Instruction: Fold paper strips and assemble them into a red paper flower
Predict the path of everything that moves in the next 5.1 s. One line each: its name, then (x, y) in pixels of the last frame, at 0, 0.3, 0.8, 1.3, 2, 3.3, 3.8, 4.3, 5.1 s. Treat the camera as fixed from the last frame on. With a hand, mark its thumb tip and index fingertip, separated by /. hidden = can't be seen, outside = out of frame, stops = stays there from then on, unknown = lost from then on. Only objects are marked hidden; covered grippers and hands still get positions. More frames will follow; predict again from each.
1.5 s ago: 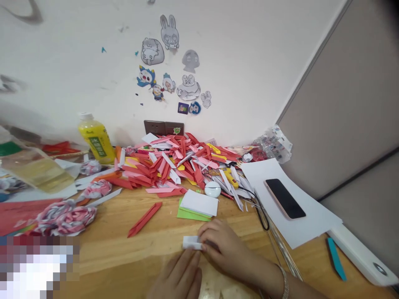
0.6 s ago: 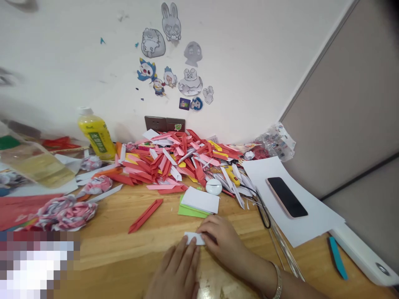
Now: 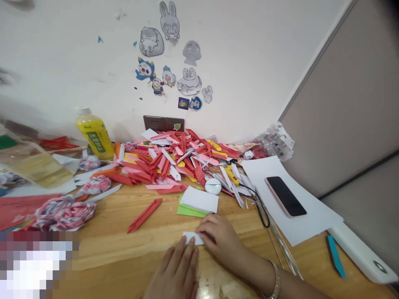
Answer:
small white folded paper strip: (197, 238) (197, 239) (198, 238) (201, 239) (202, 240) (194, 260) (197, 259) (194, 259) (193, 239)
left hand: (197, 274)/(200, 252) (199, 274)/(200, 252) (196, 273)/(200, 251) (190, 273)/(198, 251) (183, 264)/(188, 248) (197, 263)/(190, 294) (202, 263)/(197, 288) (195, 277)/(195, 286) (193, 250)/(187, 262)
right hand: (202, 233)/(195, 236) (201, 234)/(195, 236) (198, 242)/(198, 236) (206, 246)/(218, 231) (214, 250)/(217, 235) (196, 262)/(205, 258) (194, 271)/(194, 262) (197, 267)/(198, 258) (208, 230)/(206, 228)

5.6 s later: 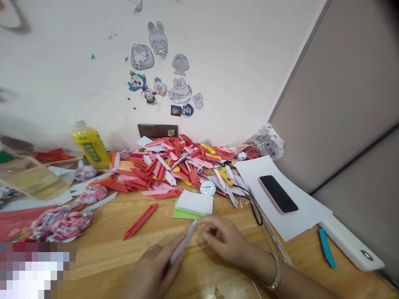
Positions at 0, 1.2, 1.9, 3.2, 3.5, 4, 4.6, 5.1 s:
right hand: (202, 237)/(195, 227) (198, 260)/(201, 258) (193, 259)/(196, 254) (193, 259)/(194, 262) (193, 263)/(194, 258) (190, 277)/(192, 257) (193, 265)/(193, 261) (193, 268)/(199, 245)

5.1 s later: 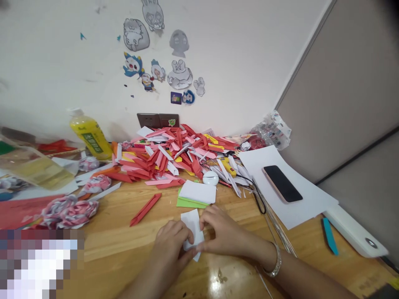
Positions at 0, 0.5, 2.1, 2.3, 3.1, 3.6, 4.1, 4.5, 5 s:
left hand: (193, 246)/(193, 246) (181, 237)/(183, 234) (191, 246)/(190, 255) (187, 247)/(189, 258) (191, 241)/(191, 248) (192, 240)/(191, 246) stops
right hand: (197, 252)/(202, 231) (195, 266)/(199, 233) (205, 242)/(203, 244) (204, 245)/(204, 250) (199, 243)/(200, 241) (198, 244)/(200, 240) (194, 246)/(199, 238) (193, 256)/(198, 237) (193, 259)/(197, 236)

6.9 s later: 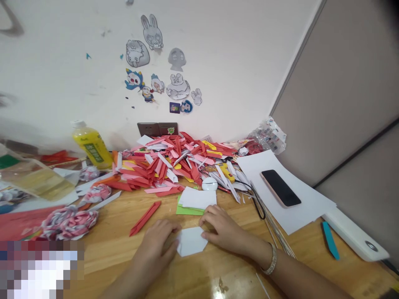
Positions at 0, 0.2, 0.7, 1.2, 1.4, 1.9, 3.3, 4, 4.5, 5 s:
small white folded paper strip: (191, 241) (191, 241) (191, 244) (193, 235) (194, 235) (191, 232) stops
left hand: (178, 237)/(181, 233) (181, 237)/(183, 233) (179, 238)/(180, 238) (181, 246)/(186, 248) (180, 242)/(184, 242) (179, 242)/(179, 251) (180, 234)/(179, 244) (179, 233)/(179, 242) unknown
right hand: (204, 235)/(200, 227) (203, 235)/(201, 228) (202, 235)/(201, 228) (204, 230)/(207, 229) (204, 247)/(207, 235) (204, 232)/(209, 236) (202, 232)/(203, 235) (209, 238)/(204, 240) (211, 238)/(213, 244) (211, 238)/(214, 245)

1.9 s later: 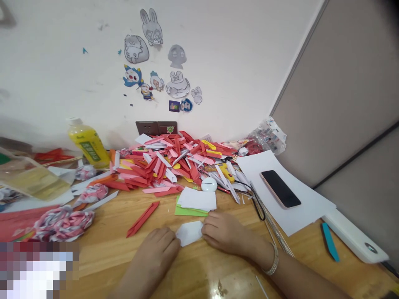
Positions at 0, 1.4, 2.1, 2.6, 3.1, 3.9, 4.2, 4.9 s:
small white folded paper strip: (190, 233) (189, 232) (190, 232) (191, 231) (190, 232) (189, 235) (191, 236) (190, 243)
left hand: (177, 244)/(177, 253) (178, 235)/(177, 245) (178, 235)/(177, 244) unknown
right hand: (203, 233)/(207, 237) (201, 234)/(202, 237) (208, 240)/(203, 242) (210, 239)/(211, 245) (210, 240)/(213, 247) (207, 231)/(202, 230) (202, 234)/(202, 227) (203, 238)/(202, 236)

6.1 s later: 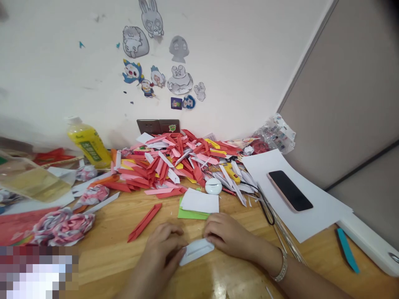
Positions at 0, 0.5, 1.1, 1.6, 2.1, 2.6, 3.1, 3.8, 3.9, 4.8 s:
small white folded paper strip: (196, 250) (189, 235) (193, 235) (195, 230) (194, 235) (192, 235) (192, 234) (194, 232) (191, 233) (190, 233)
left hand: (182, 246)/(187, 249) (182, 235)/(176, 250) (189, 262)/(189, 262) (182, 249)/(189, 231) (182, 247)/(188, 242) (181, 245)/(182, 253) (182, 239)/(181, 246) (188, 253)/(195, 239) (192, 263)/(201, 246) (198, 273)/(200, 250)
right hand: (205, 238)/(205, 241) (207, 228)/(204, 225) (207, 238)/(194, 237) (205, 248)/(202, 237) (207, 233)/(204, 228) (207, 232)/(209, 239) (206, 234)/(205, 235) (200, 231)/(205, 231) stops

